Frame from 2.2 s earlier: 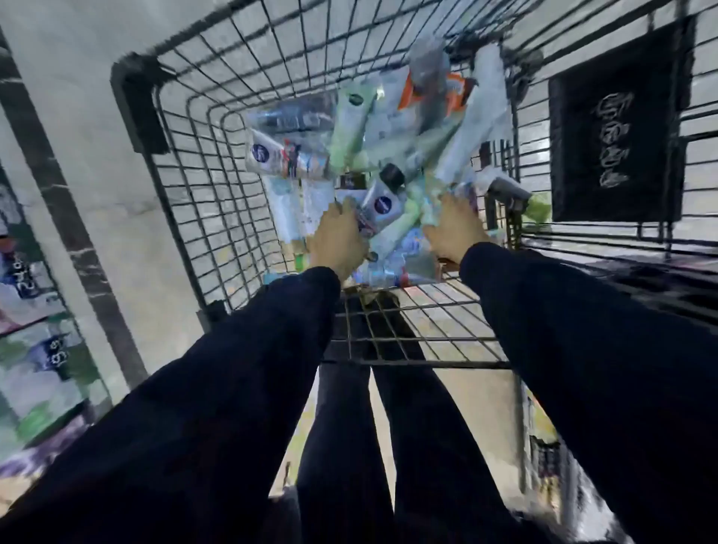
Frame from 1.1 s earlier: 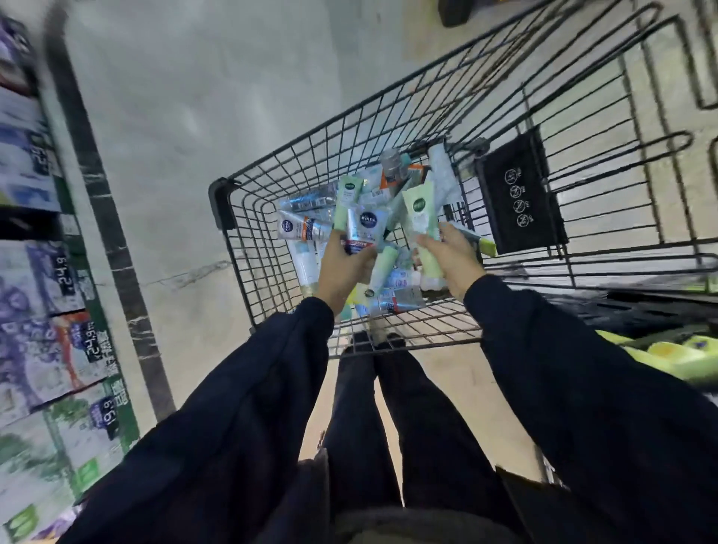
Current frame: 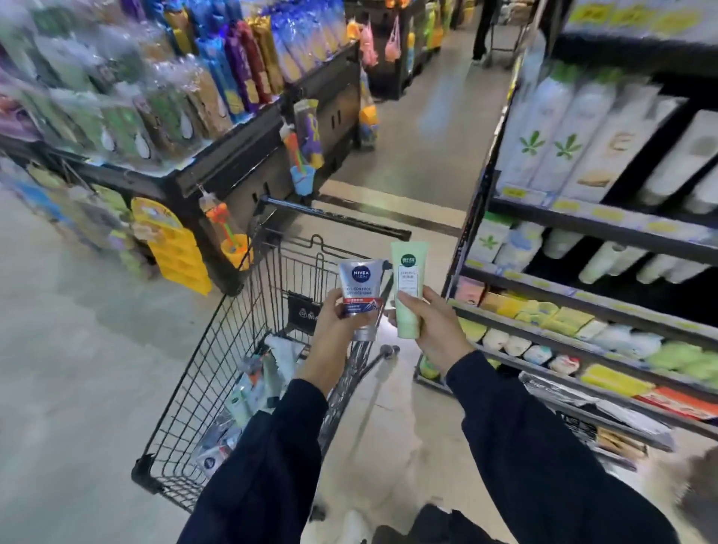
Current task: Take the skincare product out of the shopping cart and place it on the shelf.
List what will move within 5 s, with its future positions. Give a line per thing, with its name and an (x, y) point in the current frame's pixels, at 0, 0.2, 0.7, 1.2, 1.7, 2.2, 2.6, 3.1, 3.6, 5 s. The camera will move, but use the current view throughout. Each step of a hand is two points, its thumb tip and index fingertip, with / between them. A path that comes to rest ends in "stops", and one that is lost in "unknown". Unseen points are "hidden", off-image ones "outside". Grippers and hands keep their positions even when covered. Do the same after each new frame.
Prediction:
silver Nivea Men tube: (360, 292) (442, 294) outside outside outside outside outside outside outside outside
pale green tube with dark round logo: (408, 288) (511, 306) outside outside outside outside outside outside outside outside
left hand: (374, 318)/(360, 296) (453, 325)/(441, 299) outside/(713, 365) outside outside outside outside outside outside outside/(686, 311)
right hand: (397, 297)/(396, 288) (488, 308)/(482, 300) outside outside outside outside outside outside outside outside

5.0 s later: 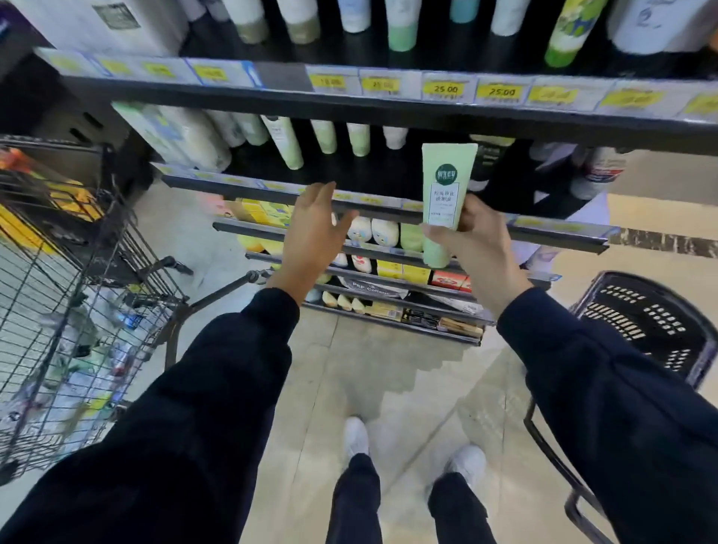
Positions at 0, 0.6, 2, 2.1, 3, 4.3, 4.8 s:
pale green tube with dark round logo: (443, 202) (331, 151) (320, 138) (319, 137) (318, 143) stops
left hand: (351, 208)/(327, 182) (298, 199)/(284, 181) (297, 202)/(283, 192) (297, 203)/(283, 193) (74, 328)/(62, 321) outside (31, 365)/(33, 369)
right hand: (421, 228)/(434, 202) (317, 175)/(334, 155) (306, 157)/(325, 147) (310, 161)/(331, 152) (144, 287)/(144, 265) outside (32, 319)/(43, 318)

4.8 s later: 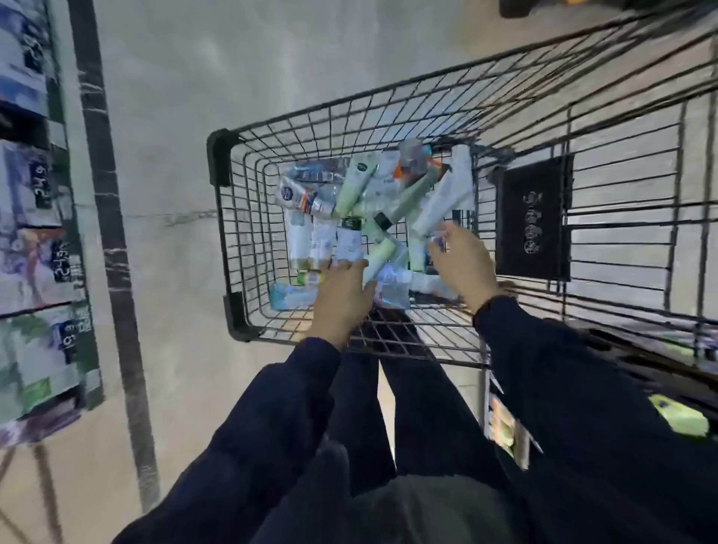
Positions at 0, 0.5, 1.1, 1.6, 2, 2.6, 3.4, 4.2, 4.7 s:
pale green tube with dark round logo: (378, 260) (384, 251) (360, 237) (399, 221) (493, 283) outside outside outside outside
glossy white tube: (438, 204) (438, 199) (436, 206) (509, 207) (580, 319) outside outside outside outside
left hand: (371, 281)/(362, 263) (381, 268)/(377, 243) (359, 249)/(361, 221) (374, 246)/(346, 226) (462, 324)/(458, 293) outside outside outside outside
right hand: (433, 244)/(434, 236) (416, 217)/(431, 219) (419, 225)/(433, 222) (463, 249)/(487, 219) (506, 348)/(546, 315) outside outside outside outside

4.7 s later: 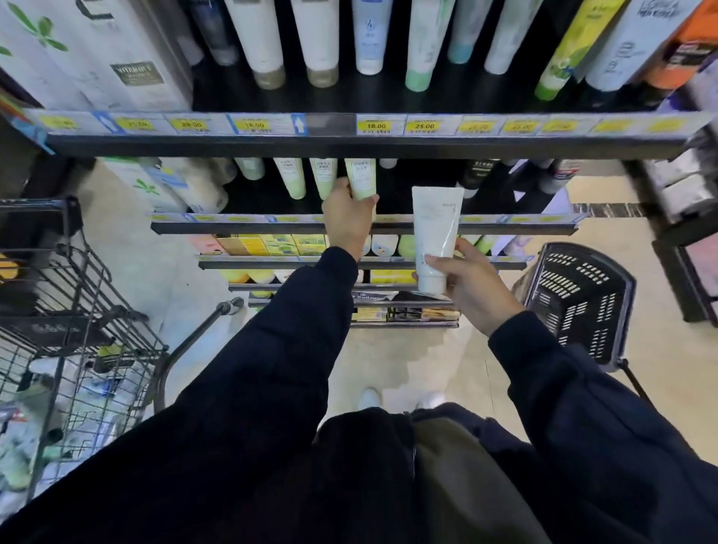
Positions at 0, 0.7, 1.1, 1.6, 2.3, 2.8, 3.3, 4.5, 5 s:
glossy white tube: (435, 238) (429, 233) (424, 238) (424, 248) (405, 196) (400, 180) (394, 172) stops
left hand: (373, 196)/(361, 199) (366, 197)/(351, 191) (364, 192)/(348, 182) (362, 196)/(343, 186) (346, 231)/(340, 212) (352, 232)/(339, 216) (351, 229)/(339, 212) (351, 232)/(338, 215) (361, 223)/(342, 213)
right hand: (427, 262)/(429, 245) (424, 257)/(428, 242) (422, 263)/(426, 249) (420, 273)/(425, 256) (398, 220)/(410, 184) (391, 204)/(405, 175) (384, 189)/(399, 165) (387, 188)/(397, 169) (400, 205)/(410, 196)

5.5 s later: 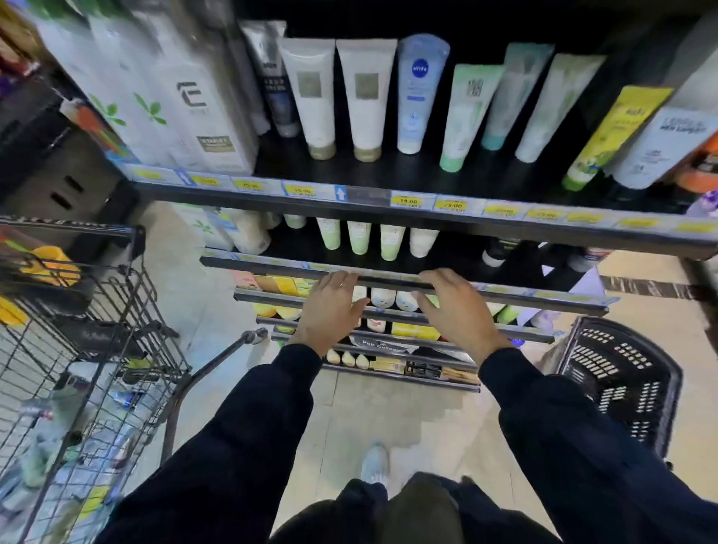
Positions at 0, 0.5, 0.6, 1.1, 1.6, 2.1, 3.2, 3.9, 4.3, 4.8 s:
white L'Oreal Men Expert tube: hidden hidden hidden hidden (56, 494) (56, 494) (59, 473) (70, 468) (1, 463) outside
light blue Nivea tube: hidden hidden hidden hidden hidden outside (100, 460) (94, 440) (9, 420) outside
left hand: (363, 299)/(352, 277) (262, 394)/(245, 380) (233, 433)/(212, 415) outside outside outside (56, 469)/(41, 482) (59, 471)/(43, 479) outside outside
right hand: (416, 294)/(423, 278) (324, 371)/(321, 343) (298, 399)/(294, 369) (142, 514)/(131, 489) outside outside (112, 448)/(108, 443) (101, 436)/(106, 429) (15, 416)/(15, 420) outside

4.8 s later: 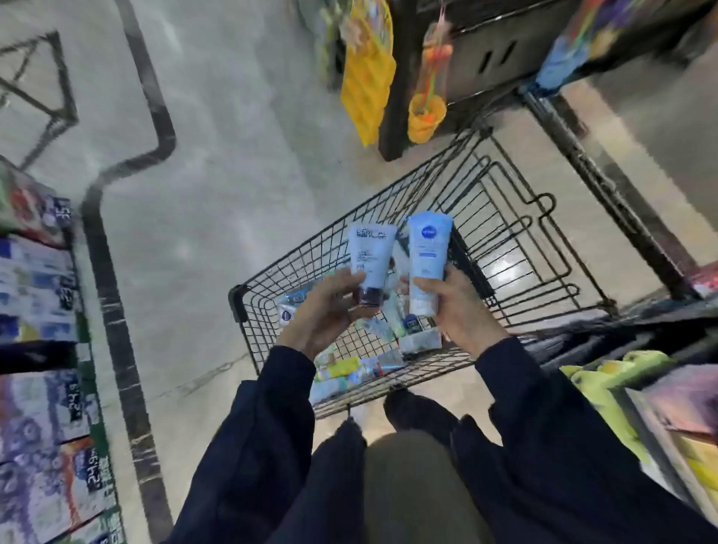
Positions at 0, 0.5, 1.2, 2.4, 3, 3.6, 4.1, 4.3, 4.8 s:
white L'Oreal Men Expert tube: (370, 259) (477, 320) outside hidden hidden hidden hidden hidden hidden
light blue Nivea tube: (426, 260) (573, 377) outside hidden hidden hidden hidden hidden hidden
left hand: (364, 278)/(372, 277) (471, 373)/(484, 343) outside unknown
right hand: (411, 283)/(411, 260) (522, 376)/(541, 347) outside unknown

